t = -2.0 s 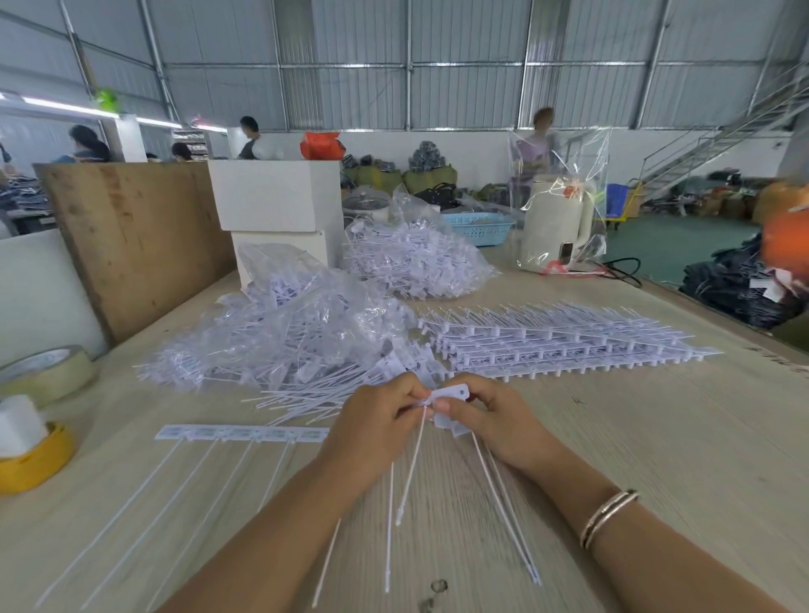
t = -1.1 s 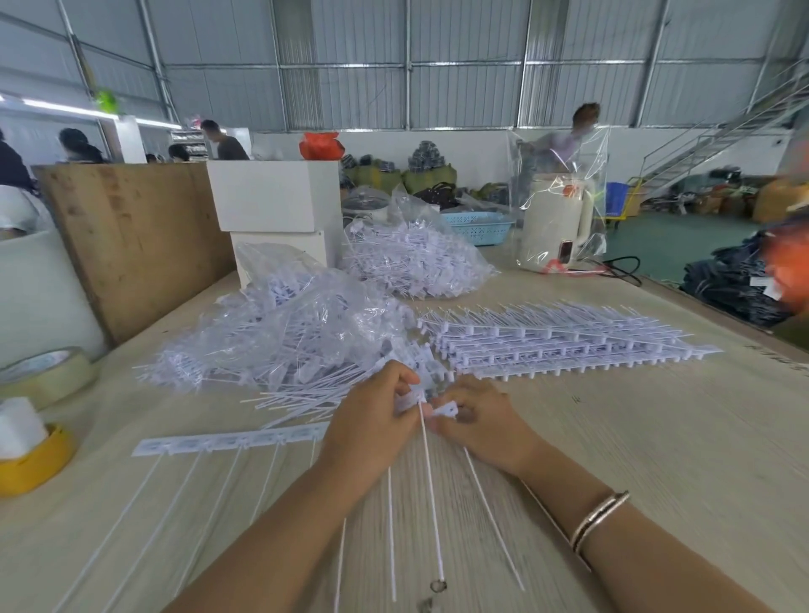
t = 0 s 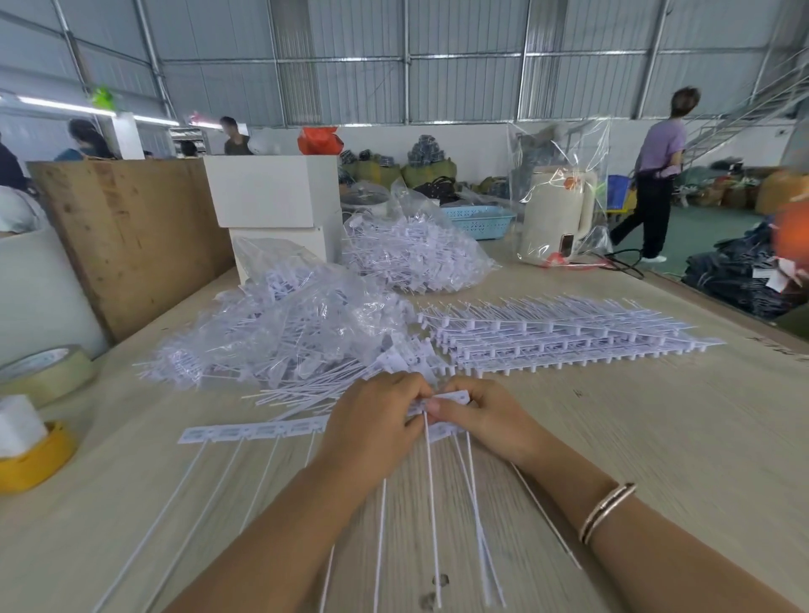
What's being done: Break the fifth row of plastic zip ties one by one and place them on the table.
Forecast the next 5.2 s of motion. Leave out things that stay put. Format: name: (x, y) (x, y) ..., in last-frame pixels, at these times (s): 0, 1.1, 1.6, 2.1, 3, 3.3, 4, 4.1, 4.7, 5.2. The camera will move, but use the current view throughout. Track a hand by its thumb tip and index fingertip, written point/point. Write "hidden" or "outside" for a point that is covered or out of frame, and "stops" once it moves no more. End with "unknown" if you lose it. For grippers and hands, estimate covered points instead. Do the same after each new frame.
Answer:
white plastic zip tie: (455, 398) (464, 380) (447, 407) hidden hidden hidden hidden hidden hidden hidden
left hand: (423, 406)/(431, 388) (421, 389)/(417, 385) (423, 404)/(419, 379) (413, 413)/(430, 386) (427, 396)/(430, 398) (423, 402)/(425, 392) (440, 398)/(421, 375) (440, 402)/(417, 379) (431, 401)/(432, 382) (422, 401)/(427, 390)
right hand: (423, 401)/(430, 416) (442, 379)/(451, 390) (435, 375)/(434, 393) (439, 385)/(442, 410) (427, 391)/(422, 401) (423, 391)/(423, 401) (423, 388)/(431, 421) (425, 395)/(431, 422) (420, 397)/(425, 412) (420, 396)/(424, 402)

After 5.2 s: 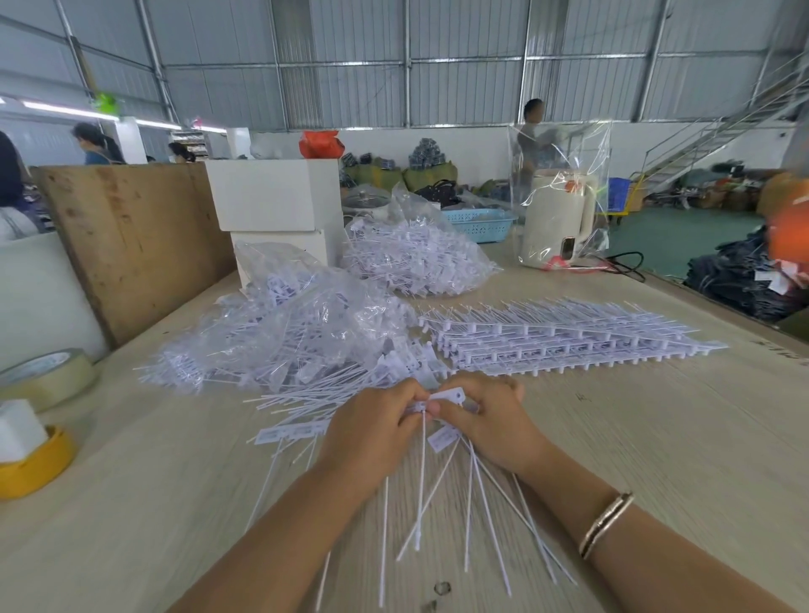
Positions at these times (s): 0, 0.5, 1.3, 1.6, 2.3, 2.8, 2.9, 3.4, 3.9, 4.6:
row of white plastic zip ties: (319, 428) (321, 437) (329, 420) (423, 409) (418, 406) (403, 400) (408, 399) (418, 408) (428, 403) (417, 406)
white plastic zip tie: hidden hidden hidden hidden (451, 393) (464, 380) (465, 381) hidden hidden hidden
left hand: (425, 405)/(429, 394) (435, 398)/(433, 398) (441, 412)/(431, 386) (425, 418)/(434, 386) (430, 404)/(432, 392) (435, 390)/(430, 389) (440, 396)/(429, 384) (432, 410)/(432, 367) (427, 415)/(442, 377) (432, 404)/(427, 393)
right hand: (422, 401)/(426, 406) (435, 384)/(431, 399) (417, 394)/(426, 422) (452, 387)/(453, 408) (425, 395)/(430, 401) (444, 380)/(444, 385) (443, 383)/(446, 387) (436, 375)/(434, 383) (452, 380)/(451, 398) (429, 398)/(433, 400)

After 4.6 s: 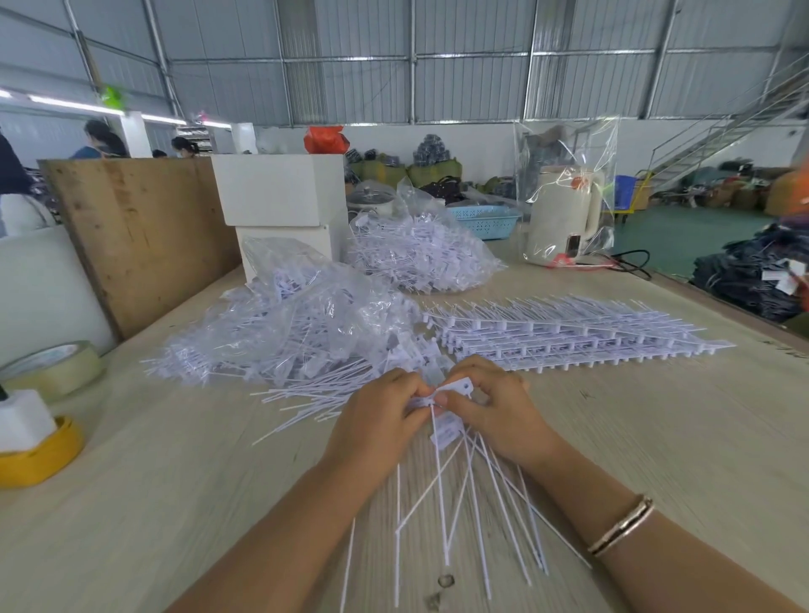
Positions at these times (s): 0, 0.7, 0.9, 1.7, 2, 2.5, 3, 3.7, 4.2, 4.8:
white plastic zip tie: hidden hidden hidden hidden hidden (459, 391) (460, 384) (454, 388) (460, 376) (462, 375)
left hand: (436, 401)/(431, 390) (441, 400)/(433, 397) (434, 387)/(422, 392) (437, 404)/(436, 382) (451, 407)/(446, 378) (450, 408)/(442, 389) (430, 376)/(413, 409) (421, 373)/(435, 399) (424, 359)/(438, 399) (419, 358)/(446, 383)
right hand: (433, 394)/(437, 397) (431, 391)/(438, 397) (437, 379)/(449, 394) (433, 373)/(431, 401) (433, 391)/(437, 418) (432, 391)/(440, 405) (435, 381)/(440, 394) (430, 385)/(427, 391) (437, 369)/(430, 374) (451, 365)/(443, 380)

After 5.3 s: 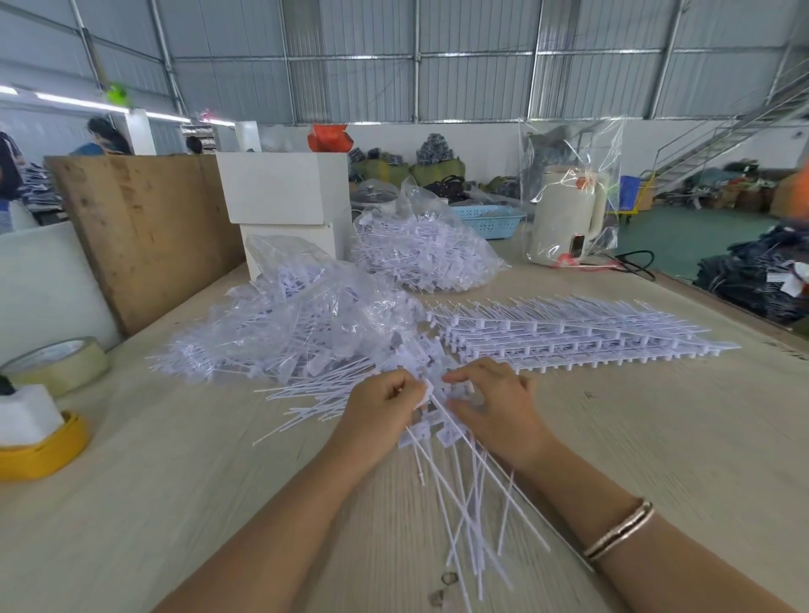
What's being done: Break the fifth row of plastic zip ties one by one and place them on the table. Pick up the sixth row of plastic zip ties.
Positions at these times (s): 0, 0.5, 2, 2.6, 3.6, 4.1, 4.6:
row of white plastic zip ties: (425, 398) (444, 395) hidden hidden hidden hidden hidden
bunch of loose white zip ties: hidden hidden (448, 447) (424, 441) (395, 391) (396, 394) (420, 392)
left hand: (420, 381)/(413, 415) (434, 384)/(419, 418) (428, 362)/(397, 373) (449, 446)/(402, 425) (368, 393)/(380, 342) (359, 397)/(380, 346) (474, 338)/(489, 326)
right hand: (444, 394)/(439, 377) (453, 370)/(462, 406) (486, 356)/(509, 383) (450, 432)/(439, 454) (467, 380)/(449, 368) (439, 393)/(423, 365) (523, 356)/(500, 353)

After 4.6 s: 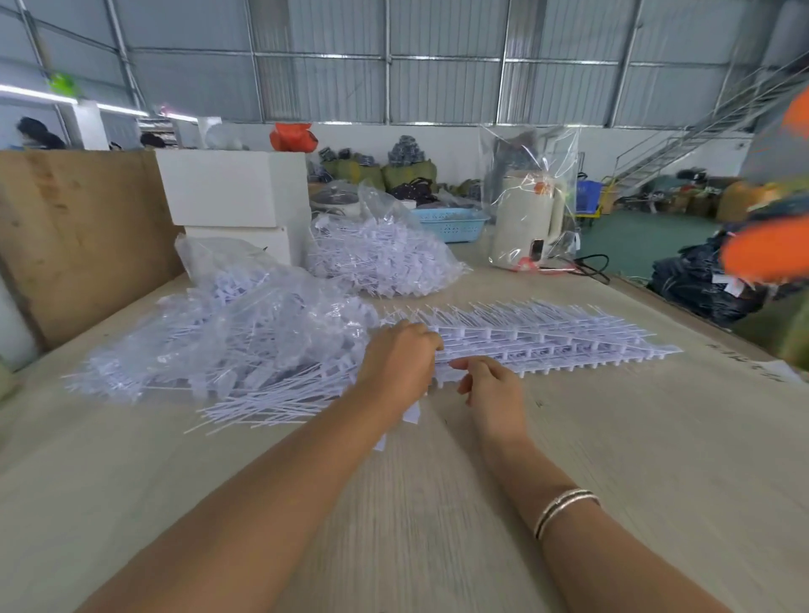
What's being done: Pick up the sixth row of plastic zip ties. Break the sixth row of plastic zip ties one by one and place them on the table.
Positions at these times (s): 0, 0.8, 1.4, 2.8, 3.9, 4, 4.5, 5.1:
row of white plastic zip ties: (544, 336) (536, 350) (532, 374) (511, 335) (294, 435) (283, 455) (232, 475) (219, 479)
left hand: (424, 348)/(441, 335) (410, 291)/(419, 295) (353, 357)/(363, 331) (387, 449)/(420, 445) (375, 392)/(341, 441) (370, 415)/(339, 455) (379, 446)/(406, 395) (393, 427)/(395, 414)
right hand: (472, 366)/(449, 364) (471, 366)/(449, 358) (470, 331)/(440, 312) (524, 345)/(475, 307) (498, 339)/(462, 357) (460, 362)/(438, 375) (415, 407)/(396, 395) (396, 425)/(379, 401)

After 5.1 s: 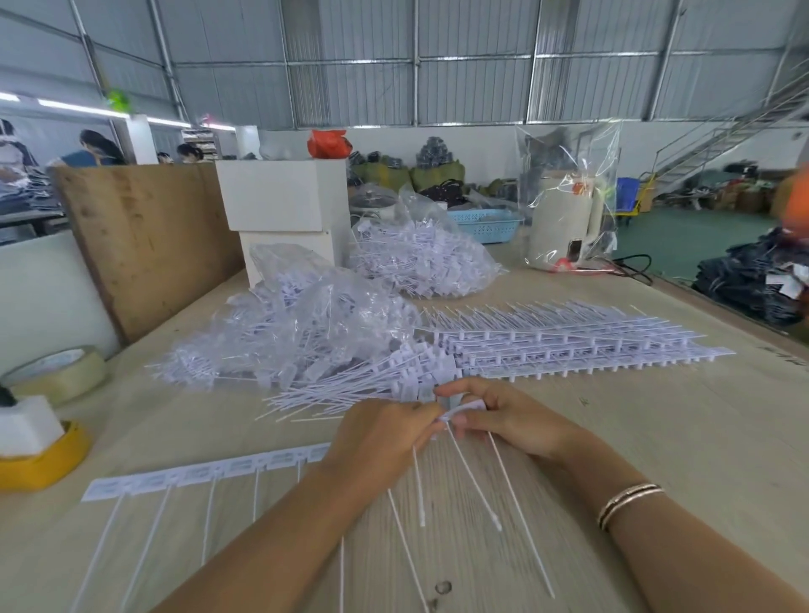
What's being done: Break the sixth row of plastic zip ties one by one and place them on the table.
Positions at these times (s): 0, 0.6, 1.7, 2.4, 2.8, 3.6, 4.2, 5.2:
row of white plastic zip ties: (291, 458) (287, 457) (276, 459) (283, 457) (274, 460) (279, 459) (292, 457) (283, 458)
white plastic zip tie: (468, 407) (460, 391) (455, 439) (455, 439) (455, 439) (455, 439) hidden hidden
white plastic zip tie: hidden hidden hidden (448, 406) (459, 400) (455, 426) hidden hidden
left hand: (445, 417)/(445, 406) (429, 397)/(437, 379) (415, 436)/(407, 419) (421, 422)/(413, 420) (426, 422)/(413, 415) (422, 427)/(426, 406) (423, 423)/(426, 412) (431, 425)/(423, 408)
right hand: (447, 415)/(431, 393) (440, 392)/(426, 376) (453, 411)/(436, 422) (432, 413)/(422, 413) (441, 404)/(435, 404) (442, 399)/(437, 414) (422, 427)/(427, 431) (434, 431)/(434, 426)

